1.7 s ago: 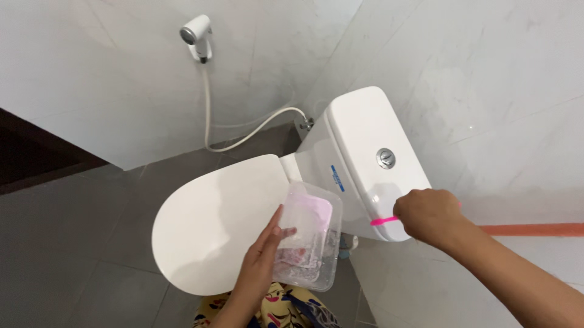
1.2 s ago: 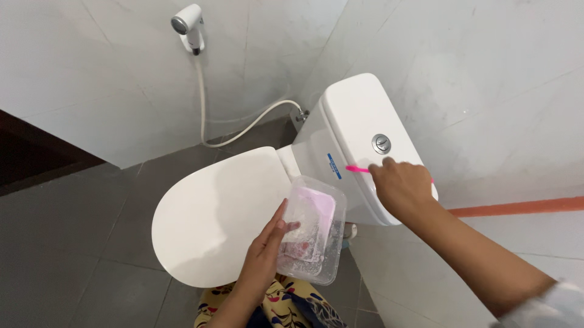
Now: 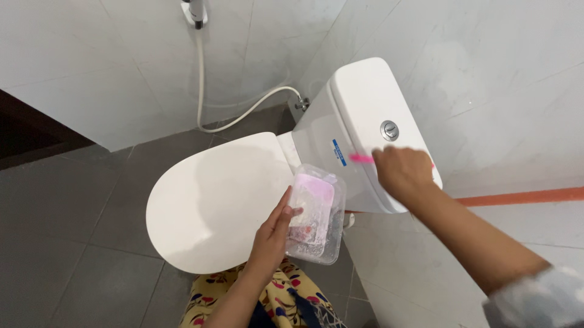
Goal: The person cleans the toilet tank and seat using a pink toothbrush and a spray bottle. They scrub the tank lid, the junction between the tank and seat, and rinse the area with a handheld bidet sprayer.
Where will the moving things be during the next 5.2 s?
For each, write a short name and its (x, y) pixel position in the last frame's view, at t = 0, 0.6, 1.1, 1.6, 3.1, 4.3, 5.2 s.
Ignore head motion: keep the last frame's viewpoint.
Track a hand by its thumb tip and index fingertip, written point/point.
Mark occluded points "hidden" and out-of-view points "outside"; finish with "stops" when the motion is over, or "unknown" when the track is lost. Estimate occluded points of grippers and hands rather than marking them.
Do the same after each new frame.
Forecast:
pink toothbrush: (370, 160) (374, 160) (385, 158) (344, 101) (386, 192) (423, 215) (400, 207)
clear plastic container: (314, 215) (318, 219) (323, 210) (315, 198) (321, 227) (363, 258) (364, 266)
left hand: (287, 207)/(290, 190) (291, 208)/(295, 191) (296, 202)/(298, 186) (287, 190)/(289, 176) (294, 214)/(297, 198) (338, 251)/(330, 232) (341, 257)/(334, 239)
right hand: (393, 169)/(390, 171) (396, 167)/(395, 173) (400, 160)/(401, 160) (363, 107)/(362, 111) (408, 201)/(405, 202) (429, 219)/(428, 215) (412, 217)/(410, 211)

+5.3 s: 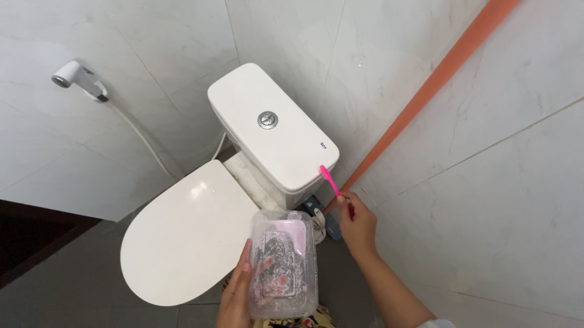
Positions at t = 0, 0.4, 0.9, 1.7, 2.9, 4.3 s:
pink toothbrush: (336, 190) (321, 200) (299, 213) (307, 203) (299, 161) (250, 85)
clear plastic container: (283, 264) (277, 269) (251, 258) (251, 252) (217, 224) (237, 178)
left hand: (245, 260)/(252, 245) (242, 264)/(247, 246) (214, 251)/(218, 236) (213, 239)/(219, 231) (176, 210)/(188, 207) (201, 178)/(210, 181)
right hand: (332, 202)/(333, 198) (322, 215)/(315, 215) (300, 217)/(288, 221) (311, 203)/(299, 208) (308, 170)/(312, 174) (261, 77)/(270, 79)

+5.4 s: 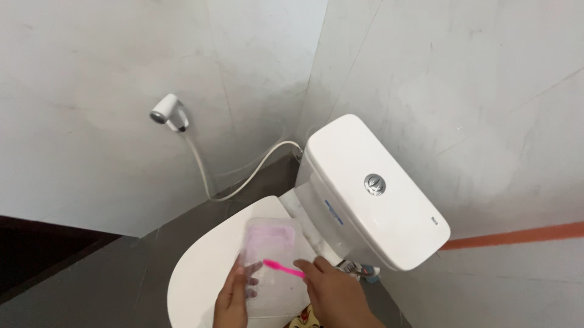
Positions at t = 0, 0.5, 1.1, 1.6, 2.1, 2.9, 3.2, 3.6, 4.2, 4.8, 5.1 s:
pink toothbrush: (292, 272) (295, 264) (306, 235) (304, 232) (293, 218) (337, 321) outside outside outside outside outside
clear plastic container: (276, 267) (274, 284) (271, 256) (272, 251) (270, 250) (275, 271) stops
left hand: (239, 270)/(243, 255) (241, 280)/(247, 266) (246, 265)/(249, 257) stops
right hand: (317, 280)/(307, 264) (311, 294)/(307, 273) (309, 243)/(308, 235) (308, 237)/(306, 233) (299, 227)/(296, 222) (345, 327)/(343, 318) outside outside outside outside outside

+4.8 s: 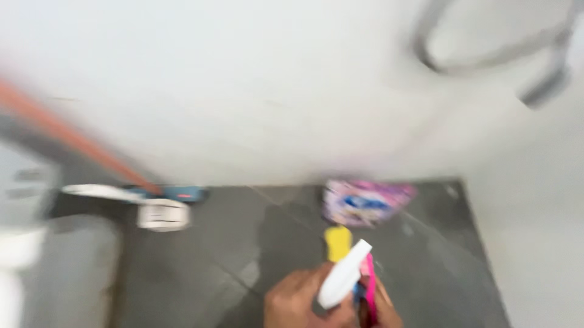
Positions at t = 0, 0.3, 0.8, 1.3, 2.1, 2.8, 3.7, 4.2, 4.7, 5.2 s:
pink toothbrush: (371, 292) (232, 278) (9, 325) (159, 269) (339, 248) (374, 298) (128, 288) (100, 300) (104, 288) (123, 284)
clear plastic container: outside outside outside (101, 294) (298, 238) (350, 273) hidden hidden hidden hidden
blue spray bottle with white trigger: (351, 287) outside outside outside outside (304, 266) outside outside outside outside
left hand: (344, 291)/(333, 264) outside/(101, 298) outside outside outside (313, 268)/(310, 255) outside outside outside outside
right hand: (346, 291)/(354, 259) (208, 290)/(199, 272) outside/(17, 323) (154, 289)/(155, 274) (295, 239)/(294, 245) (364, 300)/(365, 295) (134, 300)/(134, 304) (105, 313)/(104, 320) (108, 301)/(110, 308) (130, 297)/(130, 305)

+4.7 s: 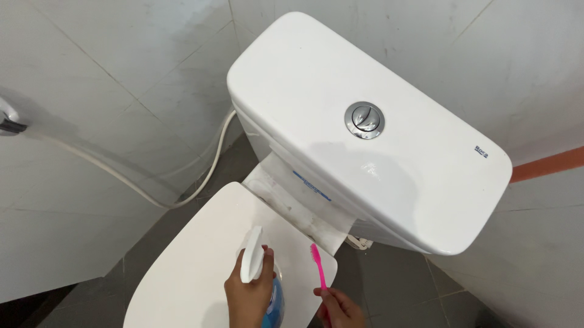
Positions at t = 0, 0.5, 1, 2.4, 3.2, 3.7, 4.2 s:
pink toothbrush: (321, 276) (332, 283) (364, 291) (332, 227) (326, 219) (324, 217) (322, 221)
blue spray bottle with white trigger: (268, 290) (271, 301) (305, 307) (262, 289) (265, 284) (257, 281) (233, 279)
left hand: (269, 252)/(264, 252) (277, 266)/(261, 269) (316, 301)/(307, 303) (280, 297)/(268, 288) (286, 292)/(273, 278) (269, 296)/(257, 269) (248, 290)/(236, 267)
right hand: (325, 291)/(317, 293) (337, 300)/(329, 301) (368, 309)/(360, 310) (348, 246)/(343, 233) (345, 244)/(336, 230) (344, 241)/(335, 228) (343, 246)/(334, 232)

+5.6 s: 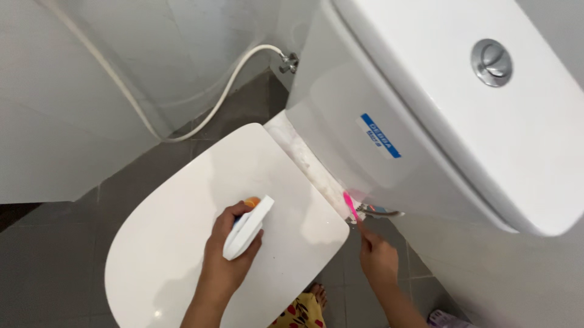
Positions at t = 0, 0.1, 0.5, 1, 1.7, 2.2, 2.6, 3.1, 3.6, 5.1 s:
pink toothbrush: (355, 214) (337, 189) (335, 192) (310, 165) (274, 141) (265, 127) (295, 176) (295, 187) (295, 197) (270, 142)
blue spray bottle with white trigger: (247, 221) (247, 220) (244, 223) (241, 221) (216, 213) (205, 201) (224, 186) (237, 188) (222, 198) (226, 198)
left hand: (262, 234)/(250, 208) (261, 233)/(249, 206) (258, 238)/(249, 207) (251, 238)/(243, 210) (232, 223)/(218, 200) (183, 170)/(189, 173) (181, 153)/(191, 149) (223, 168)/(237, 160) (194, 175)/(205, 163) (192, 157)/(224, 150)
right hand: (360, 232)/(356, 215) (347, 210)/(341, 194) (340, 210)/(333, 194) (318, 183)/(311, 168) (288, 153)/(280, 142) (280, 140)/(270, 130) (281, 178)/(267, 176) (265, 205)/(240, 223) (279, 201)/(267, 217) (288, 158)/(283, 151)

